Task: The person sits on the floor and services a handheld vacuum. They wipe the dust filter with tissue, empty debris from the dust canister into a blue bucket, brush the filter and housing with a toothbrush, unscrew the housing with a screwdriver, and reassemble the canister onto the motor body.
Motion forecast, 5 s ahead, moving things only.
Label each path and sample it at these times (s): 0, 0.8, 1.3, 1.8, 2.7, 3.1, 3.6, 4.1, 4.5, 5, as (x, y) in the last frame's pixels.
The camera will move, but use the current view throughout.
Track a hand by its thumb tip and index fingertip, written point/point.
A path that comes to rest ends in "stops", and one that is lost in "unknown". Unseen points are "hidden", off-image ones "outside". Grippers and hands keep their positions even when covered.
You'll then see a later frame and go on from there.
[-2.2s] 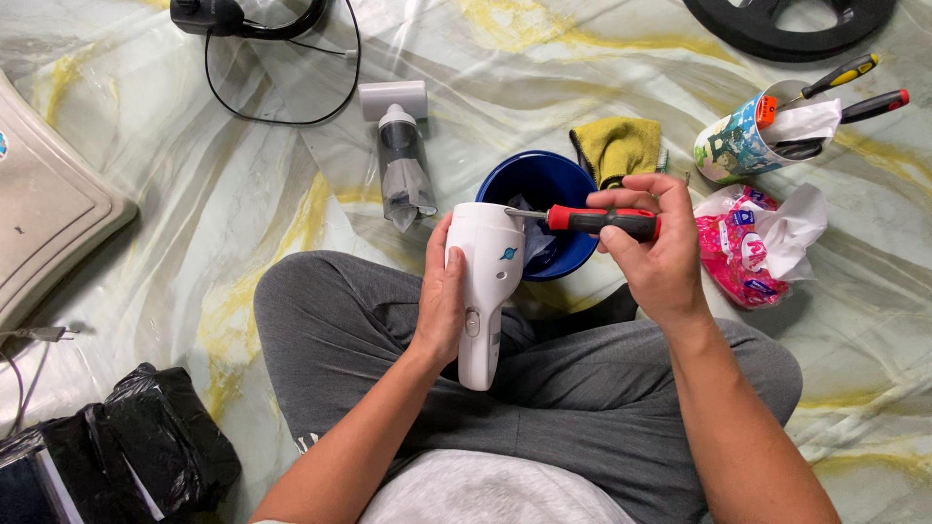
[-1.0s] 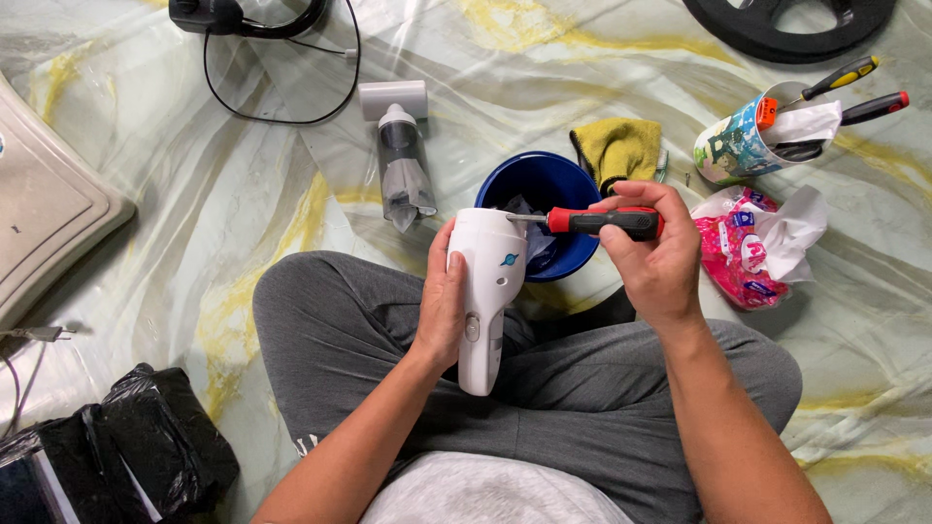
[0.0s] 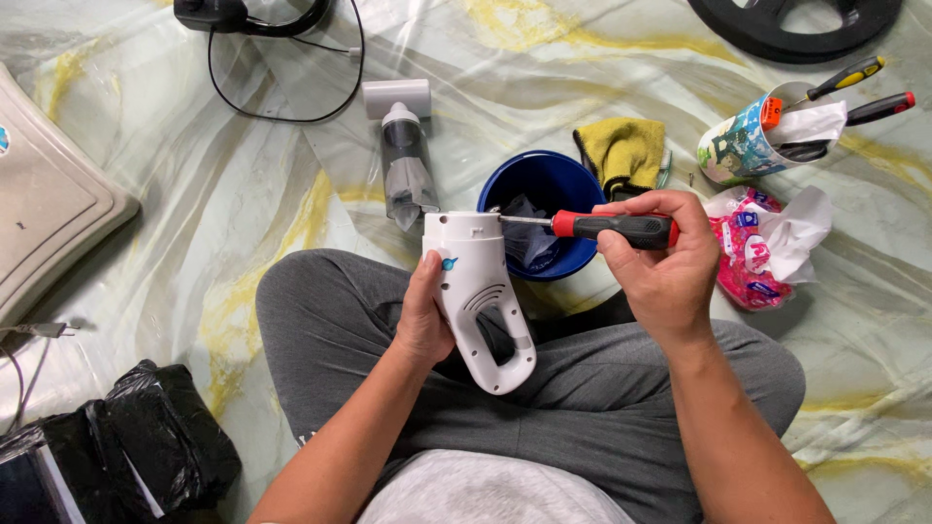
white handheld vacuum motor body: (475, 291) (478, 286) (480, 286) (479, 286) (463, 275) stops
red and black screwdriver: (601, 227) (581, 211) (584, 210) (582, 211) (573, 235) (567, 230) (565, 233) (564, 234) (562, 234) (568, 242)
left hand: (431, 252)/(471, 235) (448, 250)/(465, 230) (449, 246)/(471, 229) (445, 246)/(469, 227) (412, 239)/(459, 218) (416, 234)/(465, 221) (416, 230)/(459, 217) (417, 230)/(462, 220) (417, 228)/(464, 217) (420, 225)/(452, 216)
right hand: (603, 237)/(631, 205) (590, 219)/(609, 184) (585, 217)/(613, 176) (588, 222)/(608, 189) (577, 241)/(599, 211) (576, 234)/(592, 207) (569, 240)/(587, 206) (571, 234)/(587, 205) (566, 244)/(583, 205) (579, 247)/(600, 212)

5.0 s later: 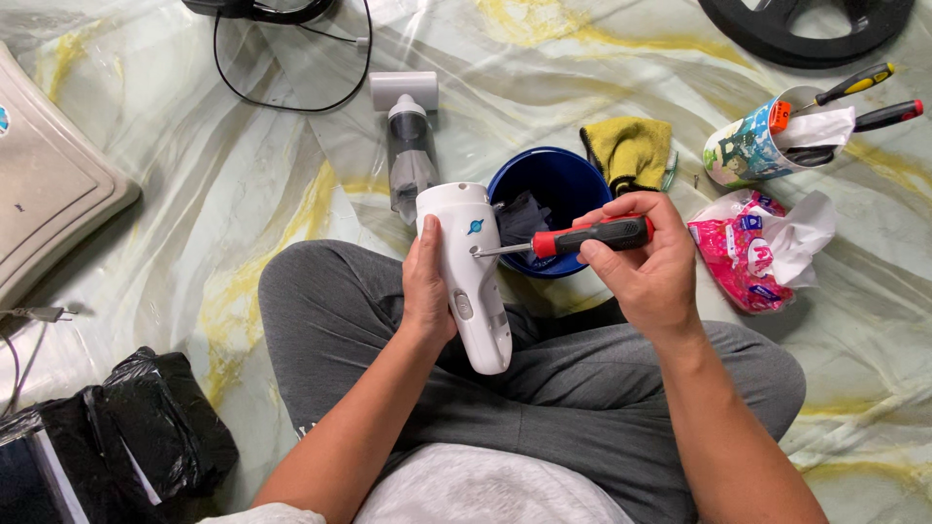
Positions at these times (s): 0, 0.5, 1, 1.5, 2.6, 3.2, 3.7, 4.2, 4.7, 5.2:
white handheld vacuum motor body: (466, 266) (470, 266) (473, 270) (475, 267) (460, 229) stops
red and black screwdriver: (577, 239) (574, 239) (572, 242) (570, 241) (562, 277) stops
left hand: (427, 218)/(458, 211) (437, 215)/(462, 213) (444, 218)/(465, 222) (463, 236)/(459, 223) (412, 217)/(482, 221) (437, 208)/(461, 206) stops
right hand: (587, 244)/(610, 209) (582, 243)/(603, 212) (582, 240)/(594, 213) (573, 252)/(592, 213) (566, 289)/(587, 253) (576, 283)/(594, 245) (576, 269)/(590, 242) (580, 277)/(593, 242) (580, 267)/(589, 247) (580, 278)/(591, 239)

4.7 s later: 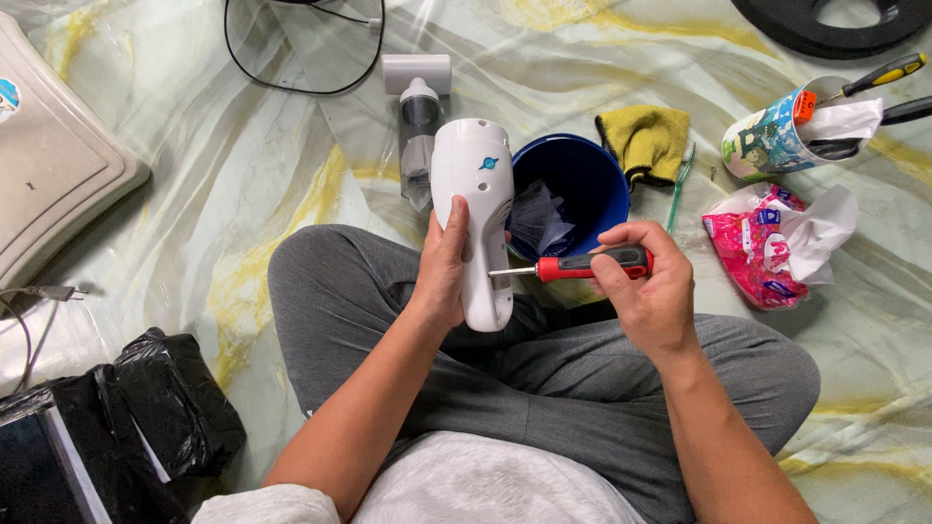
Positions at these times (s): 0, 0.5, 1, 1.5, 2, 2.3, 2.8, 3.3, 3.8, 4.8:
white handheld vacuum motor body: (478, 214) (476, 213) (470, 210) (471, 210) (481, 213) (481, 214) (479, 211) (480, 211) (469, 206) (461, 189)
red and black screwdriver: (580, 266) (581, 263) (611, 249) (598, 248) (591, 248) (591, 247) (592, 246) (591, 246) (612, 255) (576, 288)
left hand: (456, 198)/(473, 197) (456, 195)/(475, 196) (455, 205)/(484, 197) (453, 211)/(497, 204) (483, 219)/(478, 192) (484, 219)/(478, 192) (482, 216)/(477, 193) (485, 214)/(478, 190) (460, 209)/(497, 205) (448, 191)/(466, 182)
right hand: (595, 257)/(604, 237) (594, 268)/(607, 229) (625, 255)/(649, 225) (605, 254)/(630, 226) (601, 257)/(621, 222) (597, 256)/(620, 221) (600, 248)/(621, 224) (597, 248)/(621, 218) (625, 258)/(648, 231) (585, 283)/(601, 261)

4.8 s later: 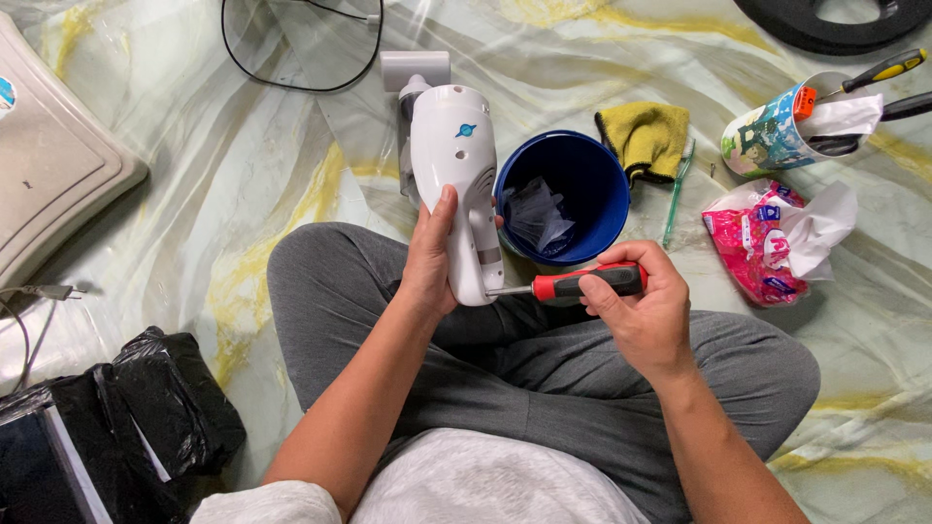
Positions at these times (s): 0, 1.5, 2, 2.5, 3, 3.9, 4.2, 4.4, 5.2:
white handheld vacuum motor body: (460, 186) (466, 189) (462, 186) (466, 184) (453, 180) (390, 144) (393, 148) (410, 145) (495, 158)
red and black screwdriver: (577, 285) (578, 283) (603, 265) (587, 265) (651, 221) (652, 165) (649, 171) stops
blue plastic bucket: (562, 196) (562, 196) (562, 196) (562, 196) (562, 196) (562, 196) (562, 196) (558, 194) outside
left hand: (447, 188)/(465, 179) (455, 192)/(470, 183) (450, 188)/(470, 180) (457, 188)/(474, 180) (440, 184)/(463, 176) (341, 141)/(410, 141) (351, 141)/(414, 140) (372, 133)/(430, 139) (480, 141)/(496, 154)
right hand: (585, 280)/(601, 258) (592, 294)/(604, 248) (615, 264)/(632, 240) (599, 272)/(611, 242) (685, 221)/(692, 200) (624, 173)/(645, 165) (621, 163)/(616, 181) (607, 184)/(607, 185) (775, 8)/(770, 29)

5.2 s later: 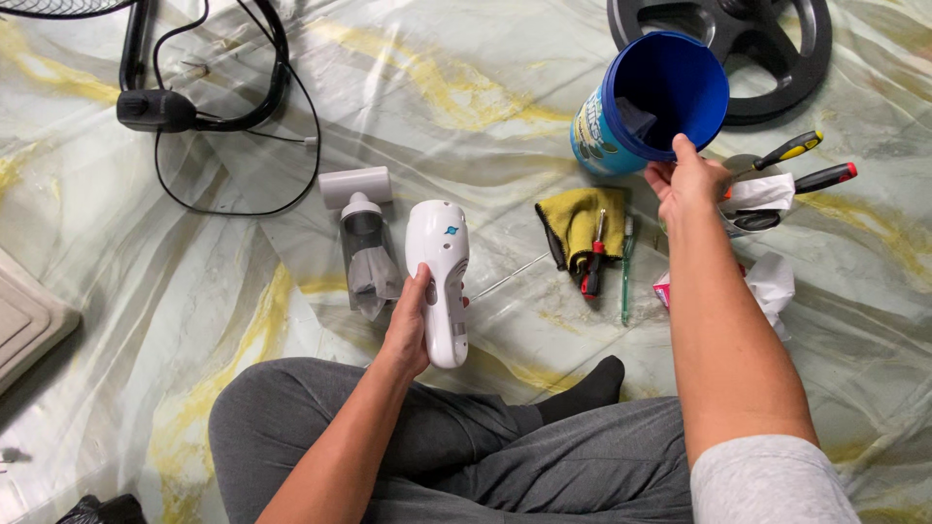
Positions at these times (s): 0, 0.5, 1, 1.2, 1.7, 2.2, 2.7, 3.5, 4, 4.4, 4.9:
white handheld vacuum motor body: (441, 274) (455, 274) (465, 279) (485, 285) (505, 365) (469, 363) (465, 347) (477, 342) (475, 344) (473, 346) (469, 348)
clear dust canister with white nozzle: (364, 242) (364, 242) (364, 242) (364, 242) (360, 243) (377, 260) (373, 246) stops
left hand: (422, 263)/(442, 266) (441, 264)/(457, 264) (462, 284)/(451, 272) (480, 303)/(463, 277) (393, 246)/(344, 255) (379, 226)/(398, 241) (370, 230)/(376, 255) (389, 235)/(377, 243) (396, 236)/(381, 243) (394, 238)/(398, 244) (397, 238)/(396, 239)
right hand: (678, 116)/(678, 132) (678, 112)/(668, 136) (471, 330)/(477, 312) (477, 335)/(479, 321) (514, 396)/(518, 406) (481, 421)/(491, 398) (476, 404)/(486, 379) (487, 398)/(496, 375) (485, 397)/(501, 375) (482, 397)/(498, 373) (474, 397)/(492, 381)

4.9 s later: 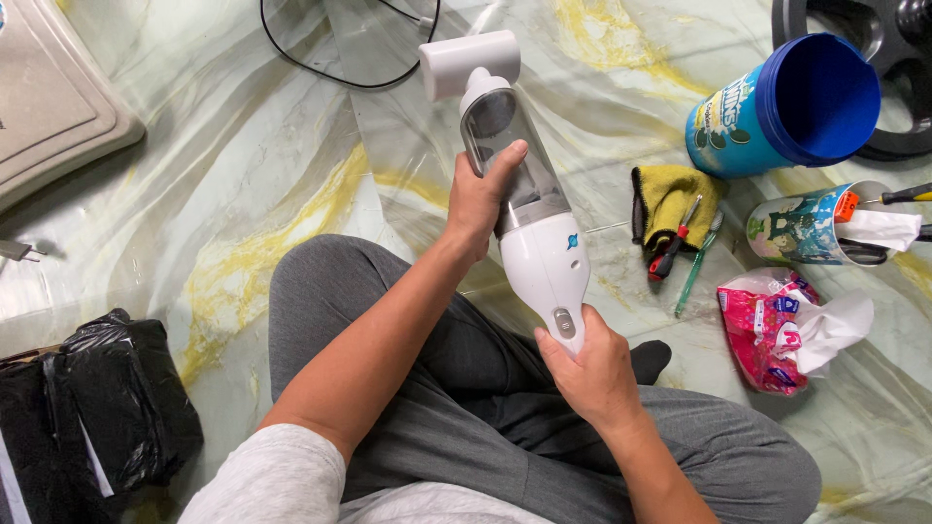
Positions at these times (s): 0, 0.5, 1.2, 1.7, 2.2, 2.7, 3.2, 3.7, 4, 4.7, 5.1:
white handheld vacuum motor body: (549, 282) (546, 278) (539, 276) (536, 286) (534, 283) (535, 284) (532, 288) (532, 291) (525, 297) (581, 319) (665, 406)
clear dust canister with white nozzle: (502, 140) (495, 138) (492, 132) (492, 131) (497, 141) (495, 145) (499, 140) (509, 142) (503, 143) (557, 173) (628, 270)
left hand: (518, 146)/(499, 152) (509, 148)/(496, 150) (507, 142)/(503, 144) (492, 139)/(511, 143) (520, 154)/(500, 150) (509, 157)/(499, 157) (505, 153)/(507, 149) (490, 137)/(527, 165) (504, 152)/(514, 150) (500, 145)/(502, 163) (481, 182)/(483, 179)
right hand: (542, 331)/(561, 321) (537, 327)/(548, 311) (530, 324)/(540, 314) (523, 337)/(529, 336) (529, 319)/(540, 309) (529, 328)/(540, 316) (515, 341)/(525, 338) (513, 340)/(520, 339) (506, 348)/(516, 347) (591, 349)/(570, 359) (700, 426)/(655, 432)

